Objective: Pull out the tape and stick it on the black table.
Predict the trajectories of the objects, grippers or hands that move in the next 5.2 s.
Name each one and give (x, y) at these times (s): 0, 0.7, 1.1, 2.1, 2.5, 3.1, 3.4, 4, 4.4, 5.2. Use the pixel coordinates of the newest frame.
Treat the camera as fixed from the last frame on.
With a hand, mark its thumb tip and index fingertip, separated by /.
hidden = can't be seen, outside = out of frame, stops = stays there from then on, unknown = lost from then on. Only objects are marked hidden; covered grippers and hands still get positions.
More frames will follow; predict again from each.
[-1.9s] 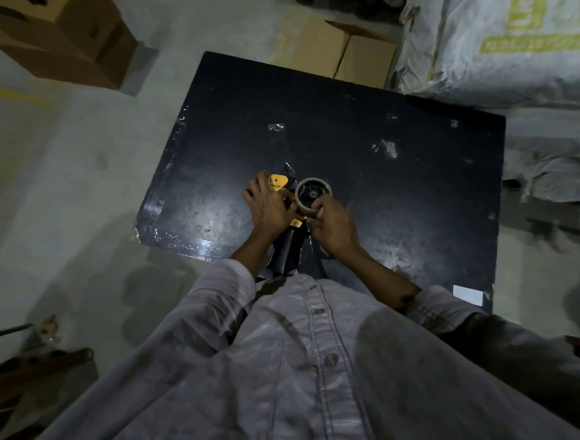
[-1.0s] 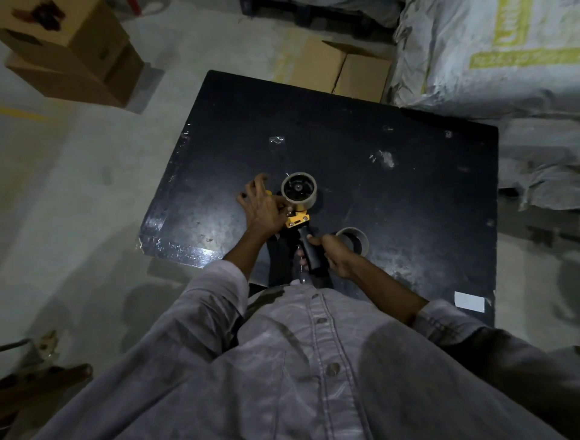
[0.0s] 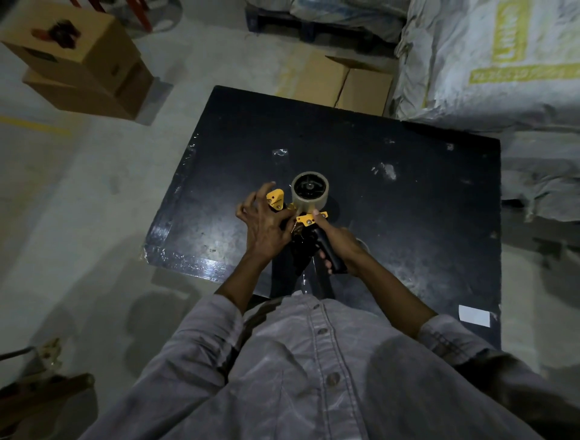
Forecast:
yellow and black tape dispenser: (304, 220) (330, 159) (359, 119) (434, 91) (432, 96) (422, 107) (407, 124) (323, 203) (299, 241) (294, 246)
roll of clear packing tape: (310, 191) (336, 118) (379, 57) (475, 30) (476, 27) (461, 43) (432, 63) (333, 171) (301, 209) (300, 214)
left hand: (294, 211)/(291, 211) (310, 146)/(309, 147) (334, 101)/(334, 97) (352, 84)/(346, 85) (347, 77)/(341, 74) (343, 106)/(341, 102) (328, 87)/(324, 85) (279, 194)/(276, 194) (257, 236)/(257, 235) (239, 239)/(240, 238)
right hand: (315, 207)/(315, 242) (341, 144)/(335, 188) (383, 98)/(369, 161) (468, 73)/(426, 139) (467, 77)/(425, 141) (461, 90)/(415, 155) (441, 106)/(407, 162) (338, 189)/(345, 227) (309, 226)/(323, 267) (293, 256)/(308, 233)

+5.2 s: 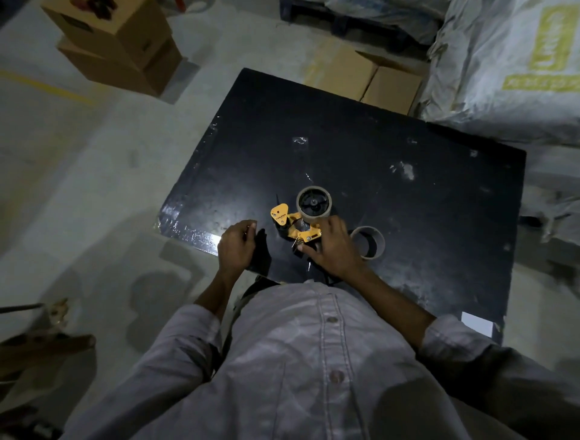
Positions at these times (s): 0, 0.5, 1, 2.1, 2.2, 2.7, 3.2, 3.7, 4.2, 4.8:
yellow and black tape dispenser: (304, 233) (304, 233) (305, 231) (306, 233) (306, 234) (305, 228) (304, 232) (309, 231) (312, 241) (293, 224)
roll of clear packing tape: (314, 203) (314, 203) (314, 201) (312, 202) (312, 202) (313, 201) (302, 195) (307, 193) (315, 206) (311, 205)
left hand: (251, 220)/(252, 220) (301, 245)/(281, 248) (289, 236)/(266, 253) (275, 224)/(276, 229) (274, 226)/(275, 228) (267, 209)/(267, 213) (309, 202)/(297, 164) (317, 194)/(294, 175) (325, 210)/(307, 187) (248, 207)/(260, 193)
right hand: (302, 243)/(319, 223) (302, 253)/(326, 230) (306, 256)/(323, 228) (311, 255)/(328, 227) (311, 255)/(328, 229) (321, 216)/(313, 248) (314, 218)/(322, 250) (317, 220)/(328, 250) (322, 231)/(317, 253) (311, 224)/(288, 241)

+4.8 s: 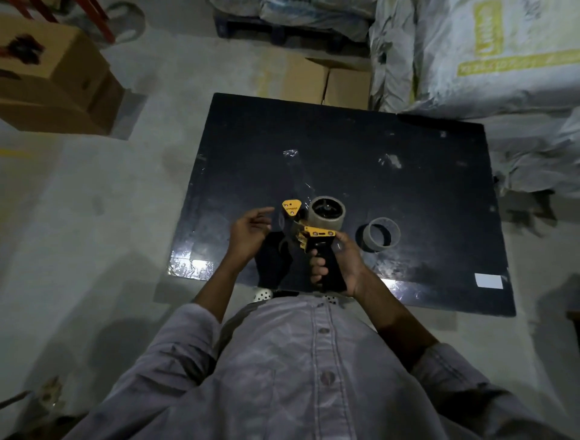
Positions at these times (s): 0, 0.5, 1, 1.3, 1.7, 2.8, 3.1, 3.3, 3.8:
yellow and black tape dispenser: (314, 234) (301, 237) (294, 238) (288, 239) (286, 238) (285, 238) (292, 249) (295, 260) (317, 254)
roll of clear packing tape: (326, 212) (316, 220) (308, 220) (301, 219) (300, 217) (299, 216) (305, 225) (304, 235) (338, 224)
left hand: (263, 228)/(271, 212) (270, 220)/(271, 204) (259, 214)/(262, 212) (254, 214)/(257, 211) (254, 213)/(257, 211) (253, 212)/(256, 209) (223, 187)/(225, 184) (232, 185)/(235, 181) (240, 184)/(244, 186)
right hand: (330, 230)/(314, 252) (318, 237)/(298, 256) (311, 236)/(290, 258) (306, 233)/(284, 260) (304, 228)/(284, 259) (296, 230)/(284, 262) (306, 242)/(292, 271) (309, 253)/(294, 279) (331, 248)/(317, 276)

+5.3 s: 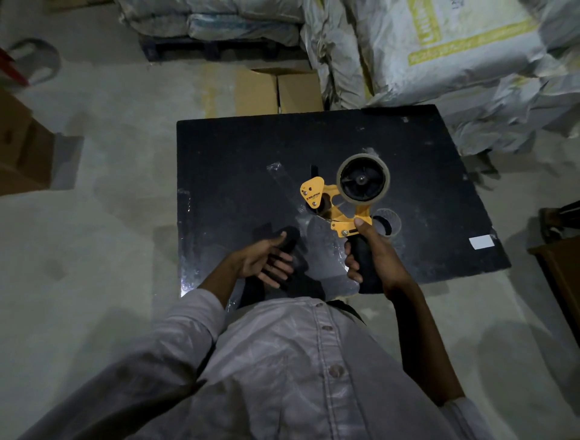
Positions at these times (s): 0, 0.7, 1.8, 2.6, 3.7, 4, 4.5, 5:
yellow and black tape dispenser: (345, 223) (375, 227) (347, 250) (301, 242) (288, 240) (296, 251) (320, 279) (343, 299)
roll of clear packing tape: (362, 179) (400, 186) (359, 209) (292, 219) (276, 221) (285, 232) (309, 259) (331, 279)
left hand: (287, 232)/(289, 262) (291, 241)/(297, 234) (255, 207)/(254, 208) (251, 187)/(246, 189) (247, 223)/(256, 197) (249, 217)/(255, 194) (271, 253)/(280, 230) (290, 281)/(292, 263)
right hand: (354, 217)/(347, 241) (385, 220)/(371, 249) (356, 245)/(354, 277) (296, 248)/(315, 262) (295, 236)/(299, 264) (305, 248)/(306, 275) (328, 278)/(325, 302) (355, 296)/(357, 329)

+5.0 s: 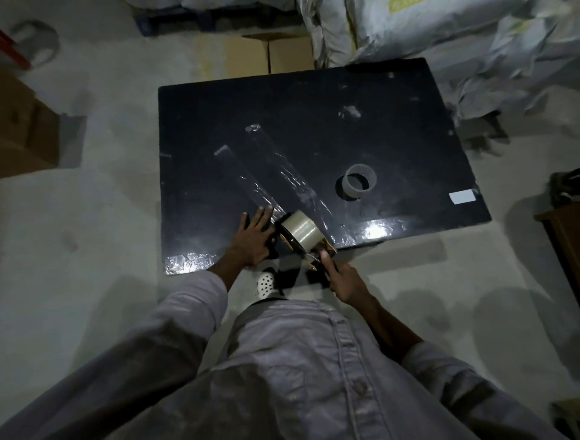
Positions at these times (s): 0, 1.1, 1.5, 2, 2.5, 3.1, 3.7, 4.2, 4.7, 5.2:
yellow and black tape dispenser: (313, 250) (354, 293) (354, 293) (350, 293) (351, 291) (379, 310) (371, 259) (335, 206) (359, 176) (361, 180)
roll of clear packing tape: (302, 231) (341, 272) (345, 269) (347, 267) (352, 262) (376, 284) (369, 229) (307, 213) (337, 170) (340, 171)
left hand: (271, 240)/(274, 223) (289, 264)/(302, 237) (289, 266)/(301, 242) (285, 266)/(302, 244) (281, 263)/(300, 241) (288, 267)/(292, 252) (309, 252)/(313, 254) (309, 253)/(310, 258) (306, 254)/(309, 257) (302, 251)/(308, 251)
right hand: (324, 247)/(326, 278) (363, 289)/(365, 318) (360, 288)/(363, 318) (358, 287)/(360, 320) (358, 281)/(355, 318) (387, 302)/(385, 337) (378, 258)/(372, 291) (333, 223)/(352, 232) (350, 206)/(366, 205) (339, 230)/(336, 227)

